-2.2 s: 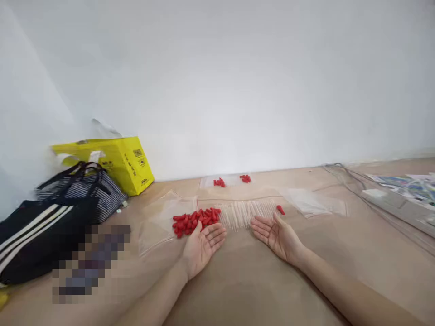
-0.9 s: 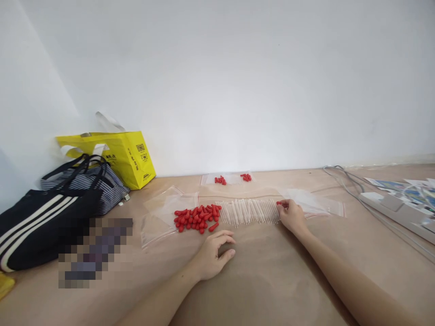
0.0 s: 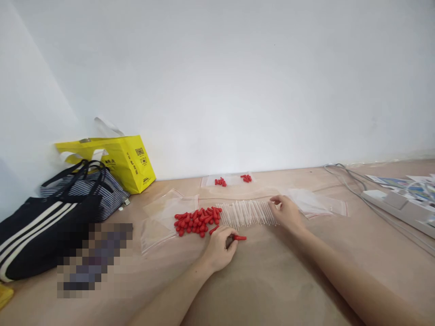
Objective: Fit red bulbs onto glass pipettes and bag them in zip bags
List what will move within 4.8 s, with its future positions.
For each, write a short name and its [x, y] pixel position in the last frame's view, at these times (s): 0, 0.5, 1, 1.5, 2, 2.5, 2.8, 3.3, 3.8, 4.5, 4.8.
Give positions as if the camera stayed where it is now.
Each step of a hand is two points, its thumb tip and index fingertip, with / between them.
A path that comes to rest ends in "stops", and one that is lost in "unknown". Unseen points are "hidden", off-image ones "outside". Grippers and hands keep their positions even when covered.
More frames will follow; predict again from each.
red rubber bulb: [239, 237] [237, 237] [234, 234] [233, 235] [231, 233] [237, 235] [237, 238] [239, 240] [238, 244] stops
clear glass pipette: hidden hidden hidden [246, 229] [245, 232] [246, 236] [247, 239] [248, 240] [246, 240] [247, 243] [247, 244]
right hand: [272, 206]/[271, 205] [274, 206]/[280, 214] [276, 205]/[279, 212] [255, 233]/[248, 233] [253, 236]/[245, 235] [252, 236]/[249, 239] [253, 239]/[249, 241] [254, 242]/[249, 243] [250, 240]/[249, 241] [252, 245]/[247, 247] [250, 245]/[245, 248]

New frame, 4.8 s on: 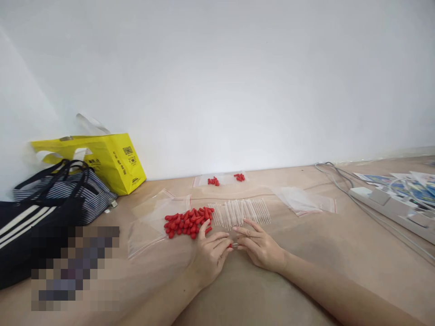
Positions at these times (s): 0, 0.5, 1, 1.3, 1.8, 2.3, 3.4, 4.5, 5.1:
red rubber bulb: [229, 246] [225, 245] [230, 231] [265, 195] [265, 199] [269, 201] stops
red rubber bulb: hidden hidden hidden hidden [208, 230] [206, 231] [221, 242] [223, 236] [224, 239]
clear glass pipette: [237, 245] [237, 244] [243, 230] [271, 204] [269, 210] [274, 214] stops
left hand: [230, 245]/[236, 248] [232, 247]/[233, 244] [225, 241]/[228, 228] [214, 237]/[216, 227] [211, 237]/[210, 229] [209, 235]/[207, 231] [221, 243]/[225, 238] [220, 238]/[228, 234] [226, 240]/[230, 240]
right hand: [242, 246]/[237, 249] [241, 245]/[238, 246] [251, 229]/[246, 229] [273, 206]/[273, 210] [271, 209]/[271, 214] [268, 209]/[268, 210] [249, 239]/[250, 242] [243, 237]/[237, 233] [246, 241]/[234, 241]

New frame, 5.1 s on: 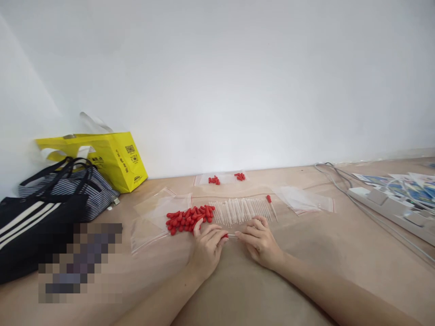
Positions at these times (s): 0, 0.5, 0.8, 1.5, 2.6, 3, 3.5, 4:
red rubber bulb: [224, 235] [227, 241] [228, 241] [223, 238] [263, 199] [266, 200] stops
red rubber bulb: hidden hidden hidden hidden hidden hidden [203, 212] [215, 233]
clear glass pipette: [235, 235] [235, 240] [235, 241] [235, 238] [269, 207] [271, 208] [273, 210] [275, 212]
left hand: [226, 236]/[231, 236] [227, 240]/[231, 243] [228, 241]/[232, 245] [229, 240]/[229, 237] [209, 229]/[211, 222] [209, 217]/[206, 216] [207, 211]/[204, 215] [213, 233]/[213, 234]
right hand: [246, 238]/[235, 238] [246, 242]/[235, 241] [245, 242]/[233, 242] [243, 239]/[233, 238] [271, 208]/[268, 206] [267, 211]/[269, 215] [266, 210]/[267, 215] [245, 235]/[244, 236]

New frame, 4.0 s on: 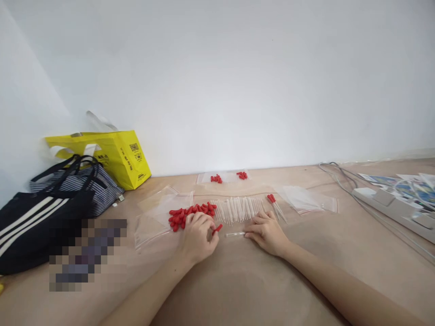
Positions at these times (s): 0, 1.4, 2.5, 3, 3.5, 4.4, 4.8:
red rubber bulb: [217, 230] [223, 228] [227, 236] [229, 234] [228, 237] [229, 238] [224, 236]
left hand: [214, 231]/[214, 231] [222, 230]/[227, 229] [228, 236]/[231, 238] [230, 235]/[233, 237] [232, 237]/[232, 240] [231, 238]/[233, 243] [229, 236]/[228, 241]
right hand: [246, 233]/[245, 234] [245, 228]/[236, 225] [246, 236]/[235, 236] [241, 234]/[238, 235] [244, 236]/[242, 237] [240, 237]/[241, 241] [242, 234]/[238, 235]

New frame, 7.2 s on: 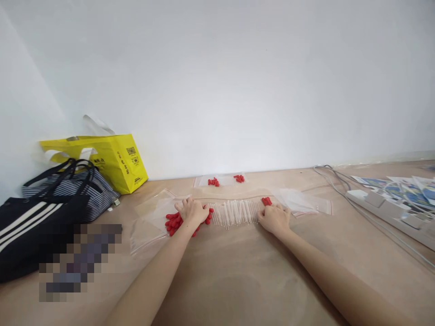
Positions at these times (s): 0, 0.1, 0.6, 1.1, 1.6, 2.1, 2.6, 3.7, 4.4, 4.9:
red rubber bulb: hidden hidden [217, 245] [219, 244] [221, 238] [222, 237] [223, 241] [227, 243] [228, 246] [225, 244]
clear glass pipette: hidden hidden [238, 233] [235, 239] [233, 238] [231, 237] [231, 241] [232, 243] [235, 244] [235, 242]
left hand: [207, 205]/[203, 211] [206, 204]/[204, 210] [220, 245]/[219, 246] [222, 246]/[224, 243] [220, 239]/[225, 240] [220, 238]/[226, 238] [223, 240]/[228, 240] [227, 242]/[231, 246] [227, 246]/[233, 246] [226, 244]/[230, 248]
right hand: [263, 213]/[265, 219] [263, 212]/[264, 219] [247, 234]/[250, 236] [238, 241]/[235, 235] [239, 236]/[239, 240] [240, 238]/[235, 237] [242, 244]/[232, 241] [237, 243]/[231, 245] [240, 243]/[237, 246] [240, 241]/[237, 248]

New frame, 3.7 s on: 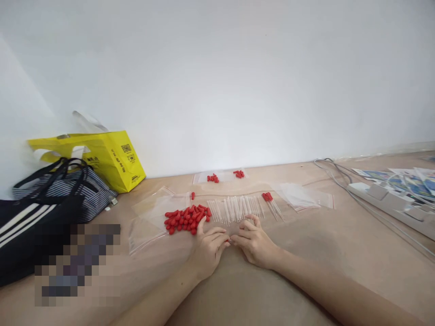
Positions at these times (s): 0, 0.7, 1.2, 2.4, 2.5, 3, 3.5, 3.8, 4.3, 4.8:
red rubber bulb: [228, 241] [228, 243] [225, 242] [261, 195] stops
red rubber bulb: [193, 196] [193, 196] [193, 196] [193, 196] [193, 196] [193, 196] [197, 189] [199, 186] [217, 243] [218, 256]
clear glass pipette: [232, 241] [236, 241] [236, 240] [267, 206] [266, 206] hidden hidden hidden [268, 210] [268, 210]
left hand: [227, 240]/[232, 243] [227, 243]/[233, 243] [226, 242]/[230, 245] [223, 241]/[225, 233] [223, 241]/[225, 236] [201, 207]/[201, 209] [194, 191]/[190, 187] [201, 187]/[197, 188] [216, 242]/[209, 252] [205, 248]/[229, 255]
right hand: [237, 240]/[232, 242] [240, 239]/[238, 243] [241, 238]/[238, 245] [267, 205]/[267, 202] [266, 204]/[266, 204] [261, 203]/[264, 207] [263, 204]/[265, 207] [263, 202]/[265, 207] [255, 231]/[257, 234] [247, 239]/[248, 238]

